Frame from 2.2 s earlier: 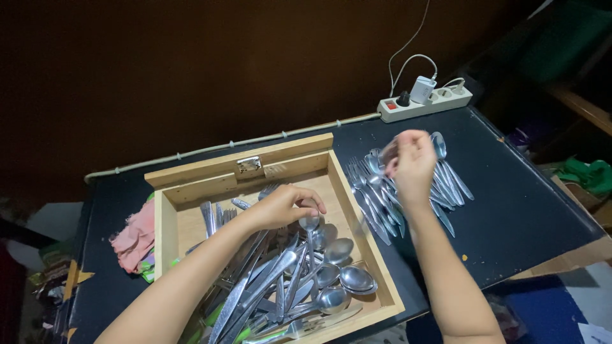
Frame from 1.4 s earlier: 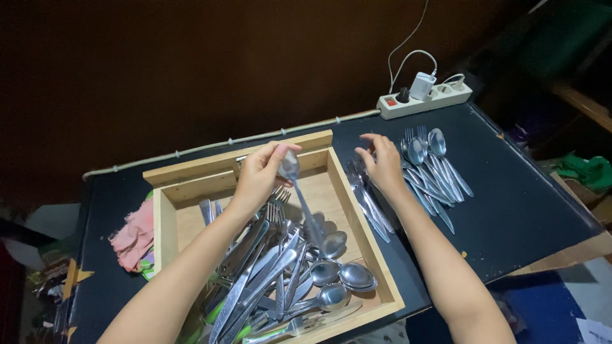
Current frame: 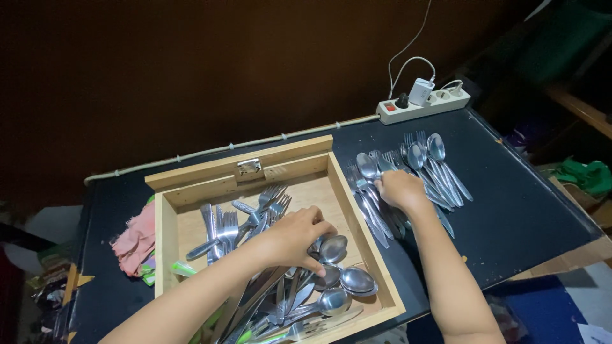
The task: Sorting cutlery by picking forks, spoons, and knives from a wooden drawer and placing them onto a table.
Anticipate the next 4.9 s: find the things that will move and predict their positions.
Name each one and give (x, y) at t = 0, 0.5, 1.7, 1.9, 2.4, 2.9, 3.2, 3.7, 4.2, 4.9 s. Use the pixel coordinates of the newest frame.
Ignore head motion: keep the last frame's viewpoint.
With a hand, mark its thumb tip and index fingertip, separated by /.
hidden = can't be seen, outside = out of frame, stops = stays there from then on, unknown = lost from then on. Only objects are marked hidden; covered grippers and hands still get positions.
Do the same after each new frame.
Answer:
steel spoon: hidden (308, 255) (300, 234) (307, 222) (367, 169) hidden hidden hidden hidden hidden
steel spoon: hidden hidden (296, 238) (297, 241) (299, 218) (330, 200) (398, 185) hidden hidden hidden
steel spoon: hidden hidden hidden hidden (296, 230) (304, 223) (300, 231) (302, 225) (325, 197) (437, 165)
left hand: (320, 278)/(333, 232) (315, 252)/(325, 223) (312, 220)/(311, 203) (317, 212)/(316, 203) (312, 202)/(312, 203) (314, 199)/(319, 198) (315, 197)/(316, 194) (301, 167)/(307, 176) (316, 178)/(320, 161) (321, 225)/(313, 217)
right hand: (377, 182)/(384, 186) (368, 179)/(379, 173) (324, 216)/(315, 196) (332, 199)/(332, 191) (391, 137)/(388, 140) (341, 178)/(333, 180) (396, 135)/(386, 143) (354, 152)/(359, 144) (326, 200)/(320, 190) (438, 160)/(438, 154)

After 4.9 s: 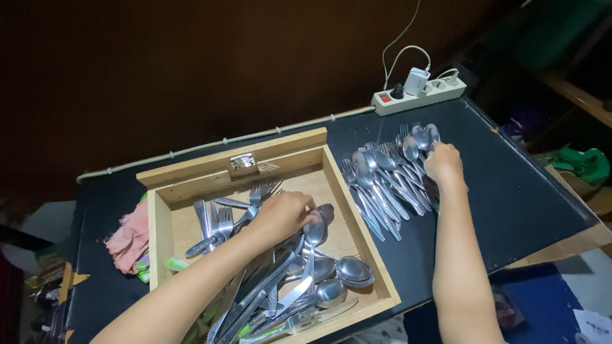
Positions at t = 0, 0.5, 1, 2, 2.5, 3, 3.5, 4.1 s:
steel spoon: (312, 250) (312, 225) (333, 193) hidden hidden hidden hidden hidden
steel spoon: (312, 250) (311, 224) (315, 206) (306, 198) (316, 182) (430, 153) (440, 157) (441, 156)
left hand: (318, 220)/(309, 212) (309, 184)/(303, 183) (301, 167)/(311, 163) (290, 165)/(295, 156) (303, 172)/(300, 152) (317, 297)/(334, 212) (339, 296)/(344, 255) (338, 251)/(335, 242)
right hand: (433, 152)/(433, 146) (361, 143)/(356, 134) (338, 163)/(326, 159) (363, 142)/(366, 134) (319, 191)/(312, 156) (432, 145)/(433, 142) (426, 155)/(431, 145) (362, 147)/(358, 140)

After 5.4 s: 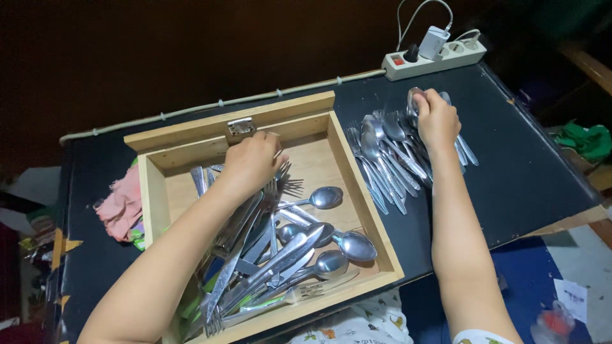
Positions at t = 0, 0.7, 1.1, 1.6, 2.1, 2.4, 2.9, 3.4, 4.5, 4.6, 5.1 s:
steel table knife: hidden hidden hidden (248, 209) (405, 94) (481, 113) (467, 143) (465, 154) (465, 154) (465, 154) hidden
steel table knife: hidden hidden hidden hidden hidden hidden hidden hidden (279, 226) (277, 216) (472, 55)
steel fork: hidden hidden hidden hidden hidden hidden hidden (290, 193) (288, 187) (288, 181) (291, 180)
left hand: (287, 157)/(273, 147) (240, 87)/(251, 101) (242, 92)/(255, 103) (285, 131)/(285, 136) (297, 171)/(291, 165) (304, 197)/(297, 173) (303, 210)/(302, 192) (297, 206)/(295, 189) (290, 179)/(293, 173) (290, 178)/(294, 173) (302, 182)/(297, 177)
right hand: (417, 96)/(420, 101) (253, 242)/(229, 222) (261, 258)/(241, 236) (275, 202)/(274, 199) (431, 110)/(423, 105) (489, 122)/(488, 115) (460, 138)/(453, 131) (337, 140)/(330, 136) (281, 238)/(289, 221) (288, 229)/(292, 215) (479, 82)/(481, 74)

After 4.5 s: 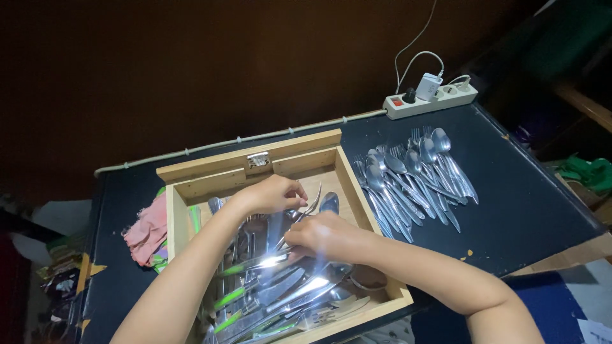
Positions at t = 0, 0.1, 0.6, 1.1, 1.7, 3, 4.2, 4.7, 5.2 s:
steel table knife: (292, 247) (290, 237) (464, 92) (465, 170) stops
steel fork: (298, 212) (299, 206) (301, 205) (299, 206) (318, 165) (400, 182) hidden hidden hidden
steel fork: hidden hidden hidden hidden hidden (301, 252) (391, 148) (387, 169) hidden
left hand: (300, 204)/(303, 199) (301, 203)/(304, 199) (312, 207)/(307, 203) (306, 209)/(303, 205) (318, 167)/(318, 162) (317, 255)/(311, 241) (327, 206)/(321, 194) (316, 250)/(304, 231) (314, 257)/(315, 242)
right hand: (292, 260)/(300, 243) (299, 251)/(303, 237) (473, 115)/(474, 108) (463, 159)/(464, 159) (338, 186)/(321, 180) (382, 171)/(388, 171) (391, 138)/(387, 150) (372, 149)/(377, 150) (364, 150)/(367, 135)

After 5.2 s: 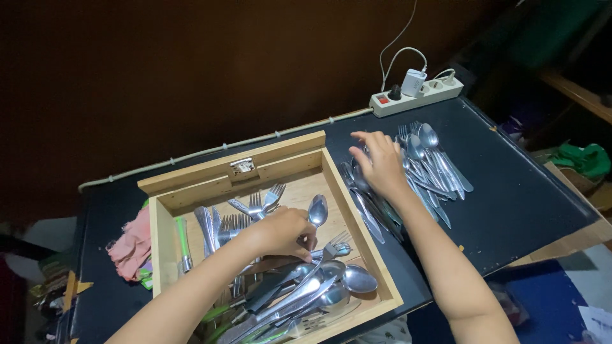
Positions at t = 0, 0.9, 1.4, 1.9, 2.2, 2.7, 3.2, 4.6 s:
steel fork: hidden (303, 203) (338, 185) (388, 160) (382, 173) hidden hidden hidden
left hand: (307, 264)/(307, 248) (312, 219)/(311, 209) (324, 206)/(312, 184) (292, 171)/(289, 171) (294, 174)/(290, 173) (290, 172)/(288, 170) (290, 171)/(286, 170) (290, 192)/(295, 186)
right hand: (352, 152)/(354, 136) (321, 199)/(311, 186) (332, 193)/(323, 195) (382, 146)/(385, 154) (370, 161)/(375, 150) (310, 215)/(303, 205) (301, 331)/(252, 289) (304, 223)/(288, 211)

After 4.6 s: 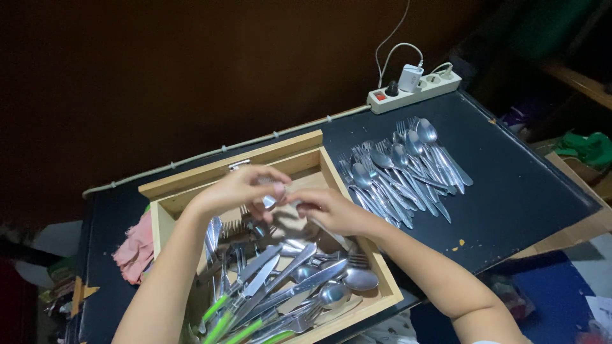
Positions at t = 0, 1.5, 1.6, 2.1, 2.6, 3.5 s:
steel table knife: (311, 218) (451, 154) (451, 153) (452, 160) stops
steel table knife: (277, 280) (269, 284) (269, 283) (266, 284) (253, 285) (319, 168)
left hand: (282, 189)/(289, 183) (308, 269)/(308, 244) (309, 270)/(309, 245) (310, 275)/(306, 246) (294, 245)/(296, 242) (279, 162)/(295, 157)
right hand: (299, 219)/(283, 208) (447, 140)/(447, 133) (444, 139)/(444, 131) (315, 215)/(310, 203) (325, 226)/(328, 219) (320, 210)/(310, 206)

